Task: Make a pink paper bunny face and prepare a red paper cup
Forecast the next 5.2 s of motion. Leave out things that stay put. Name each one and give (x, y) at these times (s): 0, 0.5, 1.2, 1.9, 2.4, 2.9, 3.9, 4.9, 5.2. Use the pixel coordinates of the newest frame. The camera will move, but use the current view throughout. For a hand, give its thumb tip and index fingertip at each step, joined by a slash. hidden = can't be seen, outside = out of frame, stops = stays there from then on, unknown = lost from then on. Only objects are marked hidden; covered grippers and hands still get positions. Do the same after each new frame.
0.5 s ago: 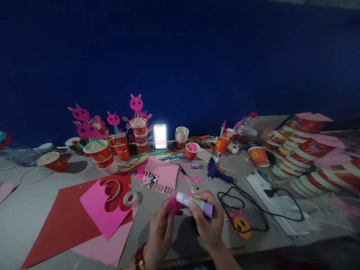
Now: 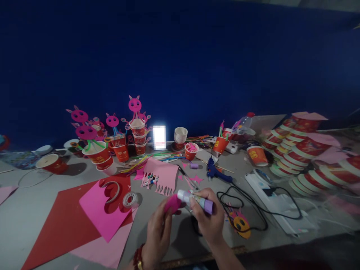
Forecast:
purple and white glue stick: (196, 201) (189, 204) (192, 204) (208, 193) (217, 174) (207, 168) (203, 179) (194, 164) (193, 165)
purple glue stick cap: (194, 166) (194, 166) (194, 166) (194, 166) (194, 166) (199, 167) (194, 177) (191, 169) (190, 170)
pink paper bunny face: (173, 204) (171, 204) (172, 205) (170, 203) (178, 180) (192, 165) (179, 173) (155, 192) (152, 196)
left hand: (170, 214)/(171, 201) (169, 211)/(166, 198) (170, 214)/(168, 199) (168, 209)/(170, 198) (179, 181)/(177, 184) (194, 163)/(190, 165) (179, 173)/(179, 175) (153, 193)/(156, 189) (150, 196)/(153, 193)
right hand: (193, 197)/(196, 202) (185, 202)/(187, 205) (188, 202)/(190, 205) (204, 189)/(207, 193) (214, 175)/(215, 173) (206, 169)/(206, 167) (200, 180)/(199, 179) (190, 172)/(193, 165) (202, 183)/(201, 184)

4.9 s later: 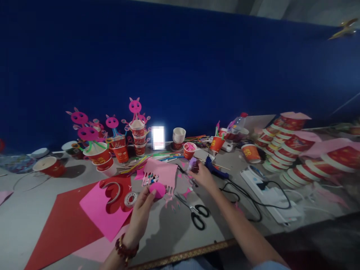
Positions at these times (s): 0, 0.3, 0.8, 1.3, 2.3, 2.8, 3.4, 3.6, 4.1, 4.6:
pink paper bunny face: (157, 190) (154, 194) (161, 197) (172, 195) (161, 205) (162, 205) (163, 206) (164, 208) (169, 212) (173, 221)
small light pink paper ear: hidden hidden hidden hidden hidden hidden hidden hidden (177, 201) (180, 215)
left hand: (155, 191)/(157, 187) (152, 194)/(155, 191) (162, 198)/(164, 196) (166, 203)/(163, 188) (161, 204)/(159, 209) (161, 203)/(159, 209) (163, 205)/(161, 210) (163, 209)/(162, 210) (165, 213)/(167, 215) (165, 220)/(172, 218)
right hand: (190, 170)/(192, 164) (201, 180)/(200, 181) (172, 208)/(169, 204) (177, 199)/(176, 205) (181, 205)/(179, 205) (185, 205)/(179, 203) (186, 207)/(181, 207) (186, 207)/(181, 208) (180, 200)/(181, 200) (185, 215)/(183, 216)

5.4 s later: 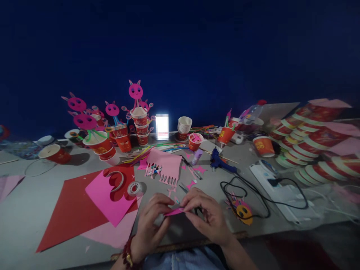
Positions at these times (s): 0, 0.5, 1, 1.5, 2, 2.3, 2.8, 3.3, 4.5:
pink paper bunny face: (174, 212) (171, 201) (173, 206) (174, 204) (174, 203) (171, 204) (175, 216) (175, 219) (175, 203)
small light pink paper ear: (182, 209) (180, 194) (182, 196) (182, 195) (182, 194) (180, 200) (183, 215) (183, 219) (181, 193)
left hand: (168, 213)/(172, 214) (170, 200)/(167, 203) (171, 207)/(169, 212) (173, 204)/(169, 208) (173, 202)/(171, 207) (170, 205)/(172, 208) (168, 215)/(176, 214) (167, 218)/(175, 217) (175, 202)/(172, 206)
right hand: (188, 212)/(185, 213) (182, 196)/(182, 191) (184, 192)/(184, 191) (185, 193)/(184, 192) (184, 192)/(184, 191) (186, 200)/(184, 198) (186, 218)/(189, 213) (187, 224)/(184, 222) (180, 195)/(183, 190)

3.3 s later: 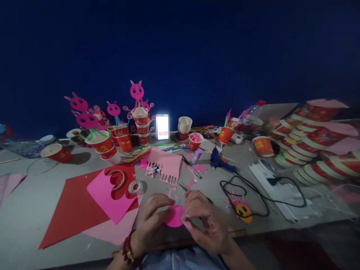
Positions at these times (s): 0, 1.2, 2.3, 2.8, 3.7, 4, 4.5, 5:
pink paper bunny face: (175, 216) (175, 201) (167, 195) (160, 195) (176, 207) (179, 211) stops
small light pink paper ear: (183, 215) (181, 191) (172, 184) (167, 186) hidden hidden hidden hidden
small light pink paper ear: hidden hidden hidden (178, 190) (180, 198) (184, 204) (182, 206) (181, 205)
left hand: (168, 215)/(176, 214) (175, 200)/(173, 204) (166, 193)/(164, 195) (160, 194)/(159, 194) (170, 210)/(176, 211) stops
right hand: (187, 221)/(185, 218) (181, 193)/(183, 188) (185, 190)/(187, 187) (181, 198)/(177, 197) (184, 196)/(179, 198) (189, 210)/(184, 210) (188, 214)/(181, 217) (186, 214)/(183, 217)

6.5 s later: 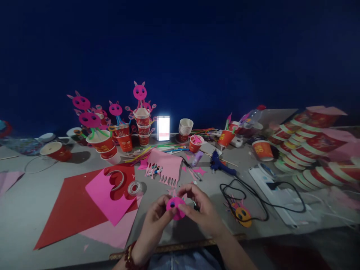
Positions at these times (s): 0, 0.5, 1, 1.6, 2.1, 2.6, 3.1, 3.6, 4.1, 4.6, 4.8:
right hand: (181, 204)/(180, 195) (179, 200)/(181, 203) (178, 199)/(180, 202) (179, 200)/(181, 202) (179, 200)/(180, 202) (178, 202)/(178, 198) (178, 198)/(180, 200) (178, 197)/(180, 200) (183, 198)/(183, 196) (189, 191)/(188, 195) (193, 186)/(193, 199)

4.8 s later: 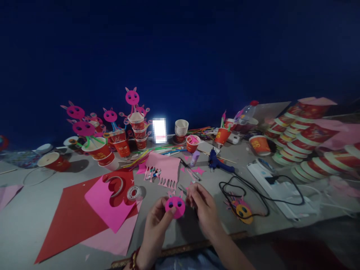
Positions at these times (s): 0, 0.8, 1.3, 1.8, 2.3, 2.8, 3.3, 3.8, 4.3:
pink paper bunny face: (175, 207) (177, 211) (178, 209) (178, 209) (178, 209) (178, 209) (173, 205) (172, 200) (175, 204)
small light pink paper ear: (182, 195) (186, 201) (186, 198) (185, 197) (185, 197) (185, 197) (179, 192) (176, 188) (180, 192)
left hand: (176, 206)/(171, 213) (178, 210)/(174, 217) (178, 209)/(174, 216) (178, 207)/(173, 214) (178, 207)/(173, 215) (178, 207)/(173, 215) (174, 203)/(173, 206) (172, 199)/(172, 203) (176, 203)/(176, 206)
right hand: (190, 187)/(191, 199) (178, 203)/(179, 204) (180, 203)/(180, 201) (185, 201)/(186, 202) (184, 200)/(186, 201) (184, 200)/(186, 202) (189, 193)/(192, 200) (191, 198)/(191, 201) (178, 203)/(180, 201)

